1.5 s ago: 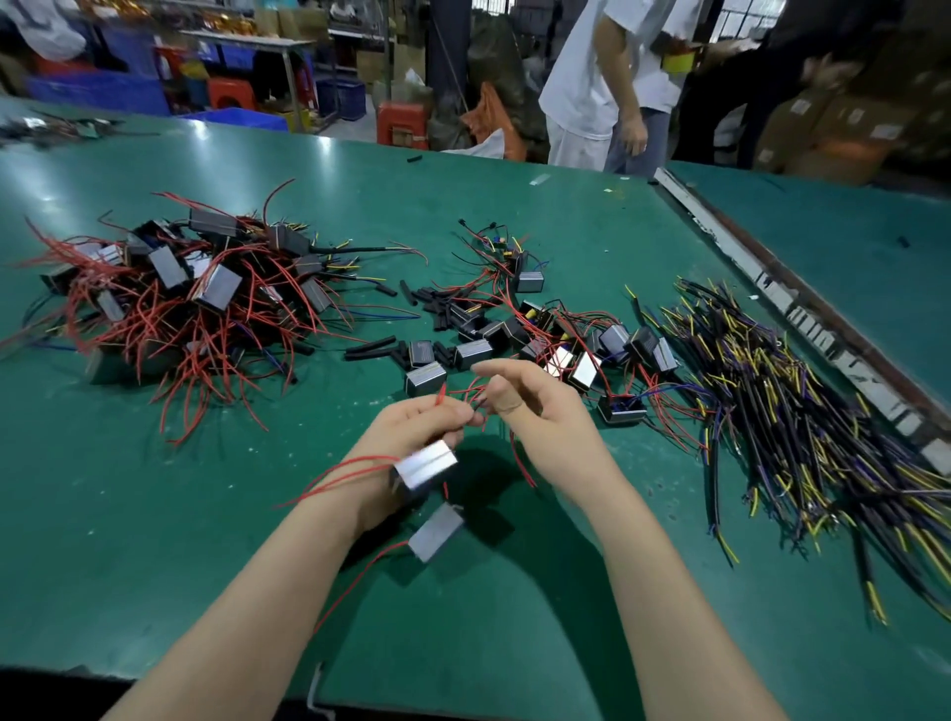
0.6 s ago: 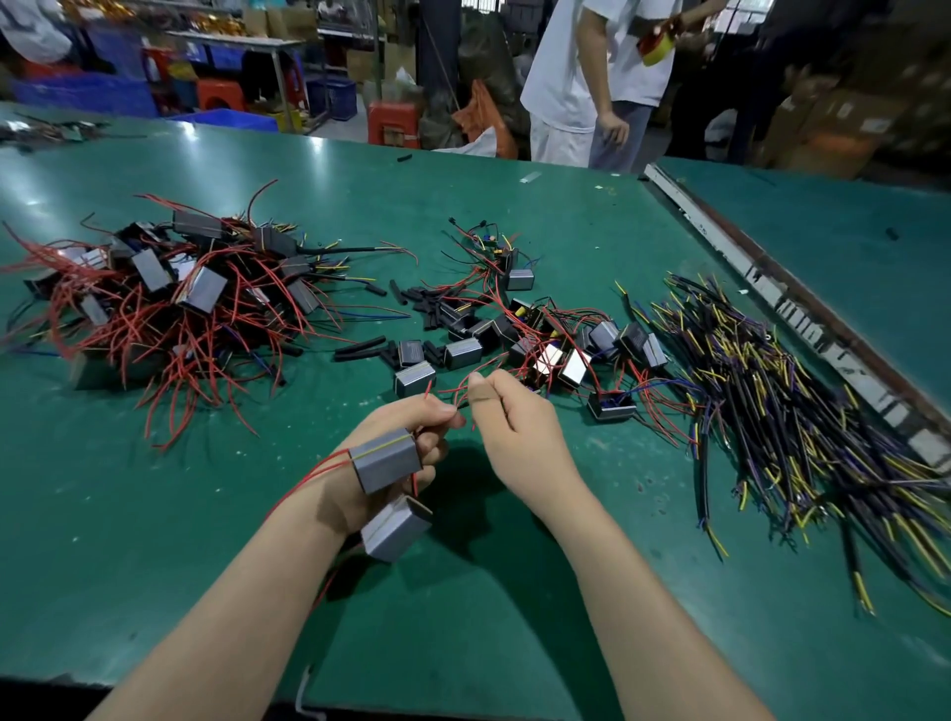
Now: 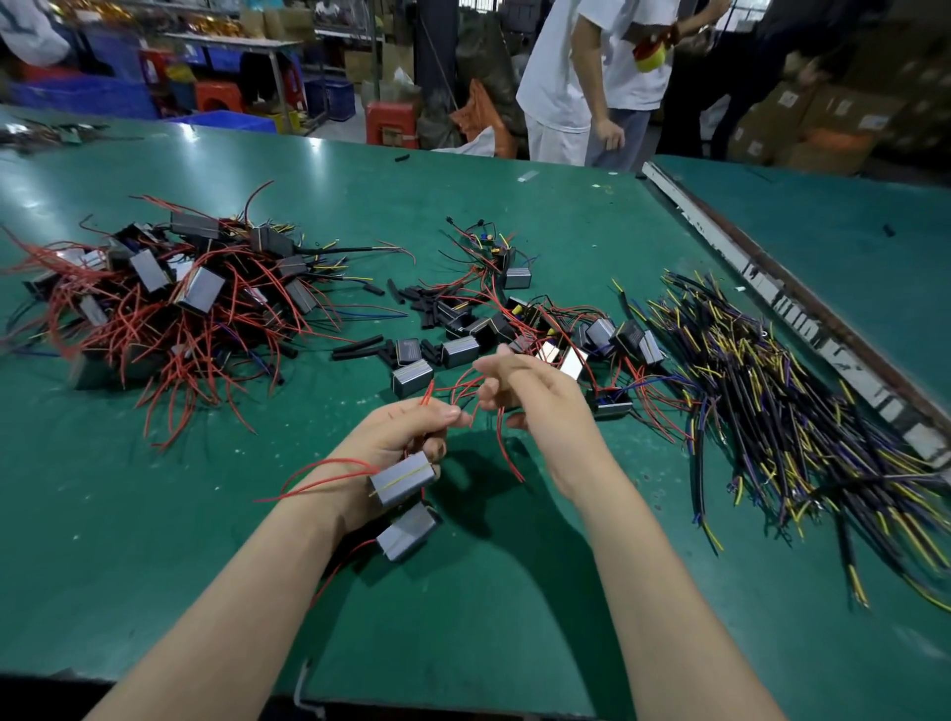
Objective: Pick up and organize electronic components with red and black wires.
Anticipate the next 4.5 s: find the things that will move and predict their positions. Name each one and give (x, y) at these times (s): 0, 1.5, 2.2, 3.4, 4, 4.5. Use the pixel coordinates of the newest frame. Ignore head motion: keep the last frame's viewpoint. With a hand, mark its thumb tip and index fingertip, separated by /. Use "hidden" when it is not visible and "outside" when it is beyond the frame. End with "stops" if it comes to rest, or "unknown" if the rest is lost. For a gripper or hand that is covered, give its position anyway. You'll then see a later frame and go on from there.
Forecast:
pair of grey modules with red and black wires: (404, 500) (424, 508) (422, 488) (426, 476) (418, 471) (419, 470)
left hand: (458, 415)/(469, 426) (450, 415)/(455, 421) (428, 393)/(427, 403) (427, 382)/(427, 393) (410, 375)/(413, 385) (413, 376)/(415, 386)
right hand: (496, 350)/(470, 370) (464, 381)/(457, 400) (405, 354)/(414, 324) (402, 348)/(419, 348) (433, 287)/(426, 289) (443, 260)/(421, 271)

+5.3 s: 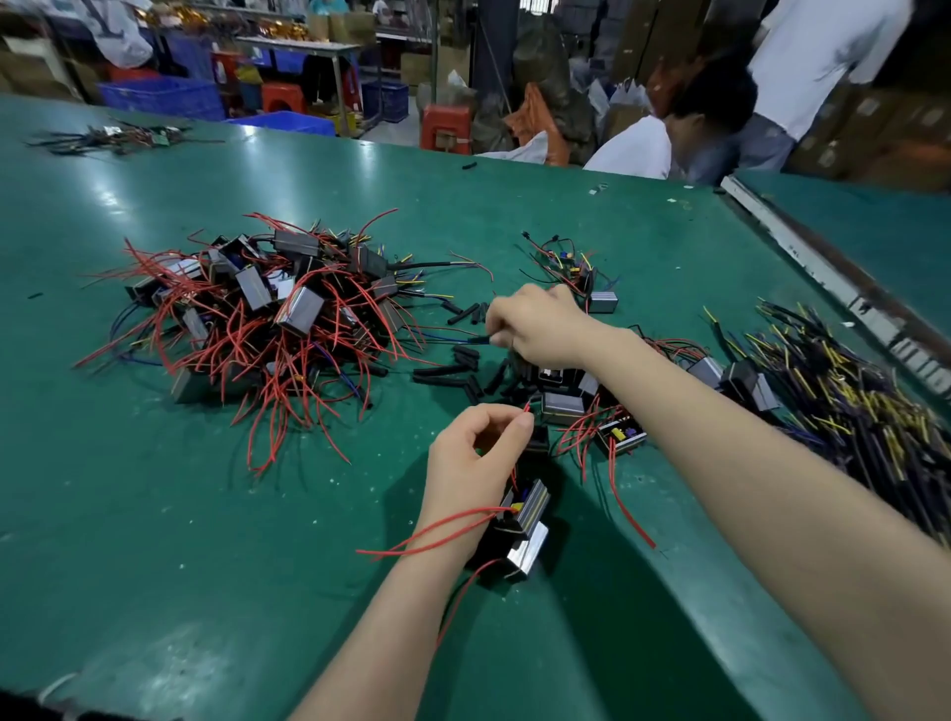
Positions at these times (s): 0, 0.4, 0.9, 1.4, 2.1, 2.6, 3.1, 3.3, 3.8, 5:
pair of grey modules with red and black wires: (525, 525) (534, 530) (534, 537) (535, 531) (540, 530) (546, 533) (541, 530) (541, 530) (546, 530) (526, 460)
long black sleeve tube: (478, 340) (596, 375) (591, 402) (570, 426) (576, 455) (585, 447) (596, 446) (597, 448) (600, 438) (603, 513)
left hand: (528, 417)/(533, 420) (545, 424)/(550, 422) (549, 433)/(554, 434) (546, 436)/(515, 411) (564, 471)/(533, 423) (568, 463)/(541, 410) (548, 446)/(540, 420) (543, 442)/(538, 419) (549, 458)/(554, 450) (515, 405)/(531, 408)
right hand: (495, 329)/(489, 328) (578, 359)/(589, 331) (573, 372)/(583, 355) (552, 395)/(563, 377) (561, 404)/(560, 393) (574, 395)/(569, 410) (579, 407)/(577, 396) (583, 402)/(586, 391) (598, 392)/(600, 382) (553, 416)/(545, 417)

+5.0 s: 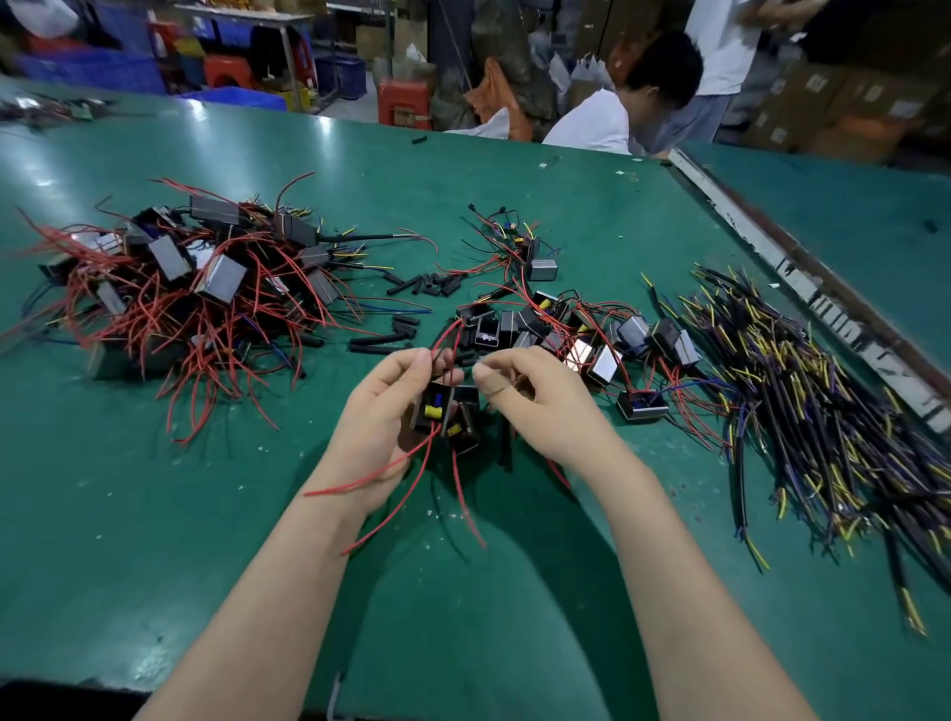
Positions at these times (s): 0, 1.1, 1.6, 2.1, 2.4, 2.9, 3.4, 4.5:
pair of grey modules with red and black wires: (447, 413) (480, 418) (492, 476) (506, 494) (506, 492) (510, 500) (508, 504) (462, 532)
left hand: (431, 358)/(447, 361) (438, 367)/(439, 348) (478, 386)/(511, 401) (495, 448)/(514, 453) (498, 428)/(502, 422) (503, 435)/(505, 435) (503, 426)/(503, 434) (510, 437)/(509, 448)
right hand: (474, 370)/(470, 373) (513, 343)/(497, 348) (519, 397)/(507, 376) (527, 410)/(517, 390) (509, 420)/(505, 415) (504, 414)/(490, 408) (506, 414)/(503, 416) (514, 402)/(524, 435)

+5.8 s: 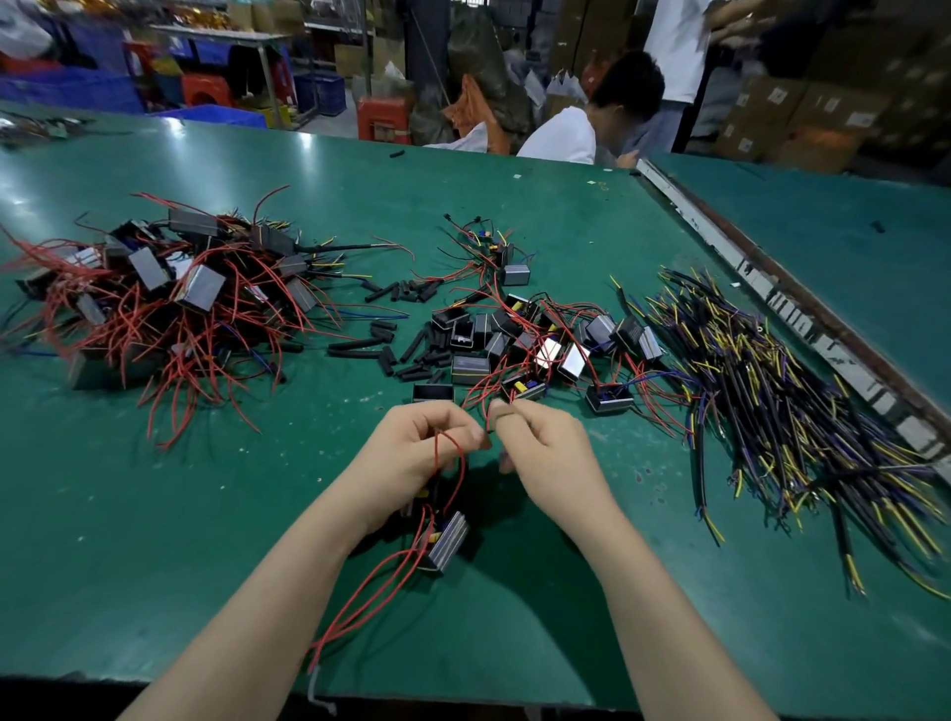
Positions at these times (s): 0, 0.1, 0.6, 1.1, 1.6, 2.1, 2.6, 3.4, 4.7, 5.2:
pair of grey modules with red and black wires: (437, 526) (435, 521) (424, 520) (432, 524) (414, 502) (359, 506) (418, 530) (378, 454) (428, 477) (430, 478)
left hand: (478, 432)/(480, 444) (475, 423)/(479, 435) (477, 430)/(479, 438) (481, 431)/(475, 441) (466, 399)/(467, 412) (478, 434)/(477, 439) (470, 422)/(469, 430) (378, 355)/(387, 358) (440, 390)/(453, 387) (440, 391)/(452, 387)
right hand: (490, 398)/(511, 449) (522, 369)/(509, 440) (483, 408)/(474, 395) (497, 423)/(496, 452) (496, 403)/(483, 388) (498, 400)/(483, 389) (488, 407)/(495, 434) (469, 394)/(462, 394) (486, 337)/(493, 334) (477, 340)/(484, 343)

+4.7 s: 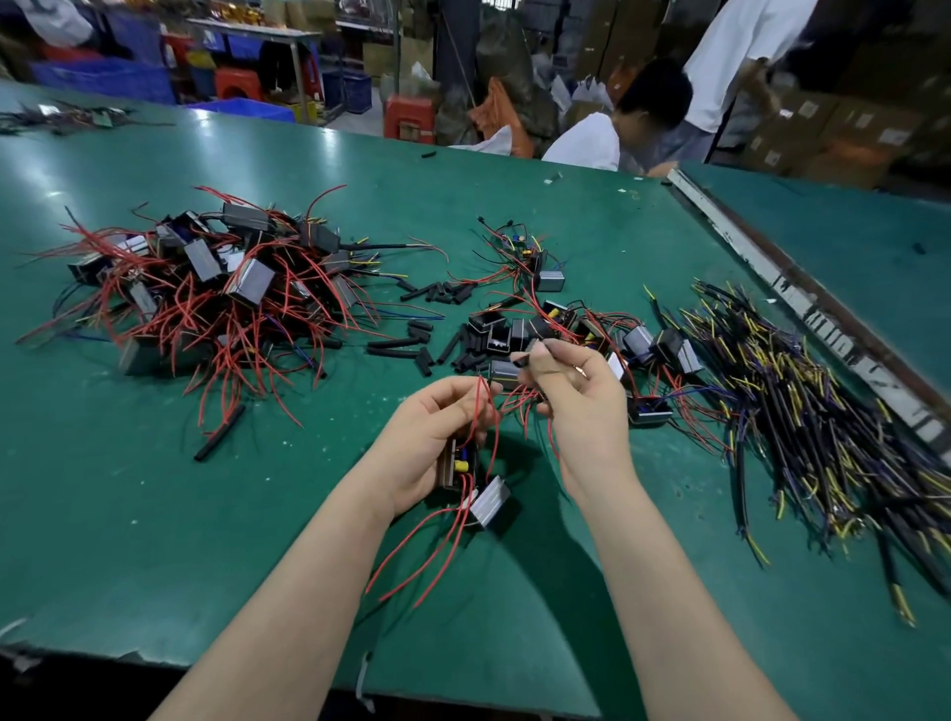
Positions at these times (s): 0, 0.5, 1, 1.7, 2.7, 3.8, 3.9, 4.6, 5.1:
pair of grey modules with red and black wires: (473, 483) (473, 484) (479, 493) (479, 500) (487, 505) (497, 499) (498, 497) (494, 512) (490, 508)
short black sleeve piece: hidden hidden hidden hidden hidden (439, 361) (477, 323) (495, 402) (504, 399)
left hand: (487, 397)/(499, 394) (486, 397)/(498, 394) (500, 403)/(509, 409) (496, 408)/(480, 393) (503, 403)/(499, 397) (489, 419)/(479, 411) (482, 421)/(505, 415) (494, 408)/(499, 463) (492, 399)/(493, 451)
right hand: (536, 346)/(543, 343) (527, 349)/(533, 351) (521, 352)/(535, 359) (499, 383)/(519, 350) (500, 380)/(503, 395) (454, 354)/(448, 351) (485, 326)/(481, 324) (499, 404)/(495, 395) (508, 397)/(509, 393)

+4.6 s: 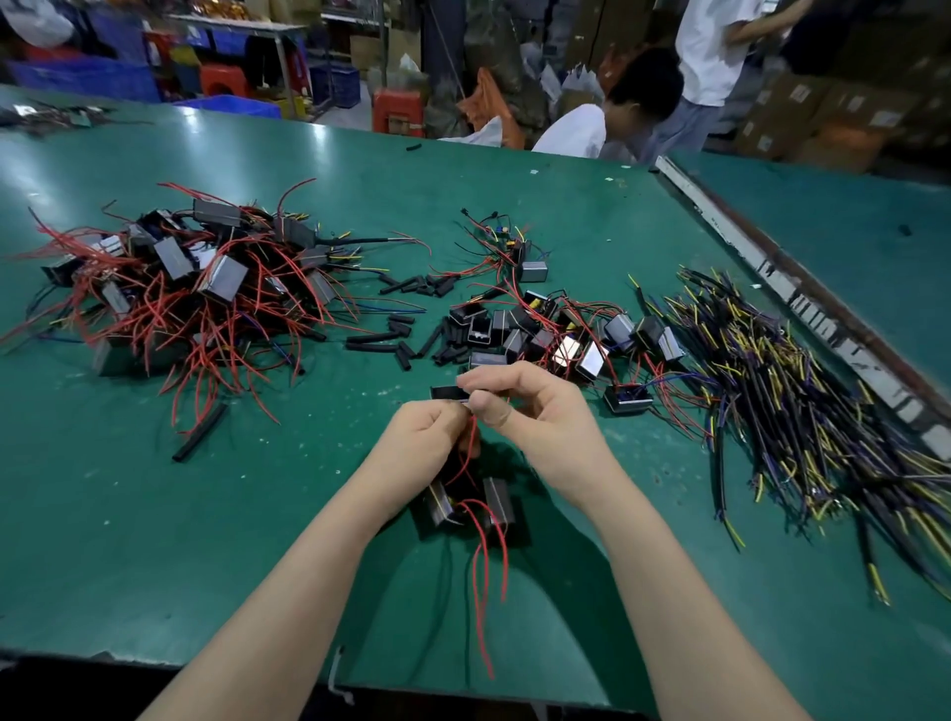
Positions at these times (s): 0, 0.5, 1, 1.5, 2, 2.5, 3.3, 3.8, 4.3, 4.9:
pair of grey modules with red and black wires: (470, 501) (464, 497) (474, 500) (445, 513) (453, 515) (484, 513) (486, 522) (495, 523) (491, 527) (478, 521)
left hand: (469, 397)/(474, 452) (467, 388)/(467, 440) (481, 406)/(502, 433) (479, 418)/(480, 442) (499, 427)/(505, 429) (548, 413)/(558, 430) (546, 425)/(561, 438) (542, 426)/(561, 444) (551, 431)/(561, 453) (543, 419)/(547, 428)
right hand: (469, 392)/(465, 384) (480, 385)/(481, 382) (508, 374)/(491, 372) (495, 389)/(499, 401) (515, 400)/(524, 429) (579, 417)/(573, 409) (560, 420)/(565, 430) (588, 402)/(585, 403) (568, 421)/(563, 423) (569, 413)/(560, 434)

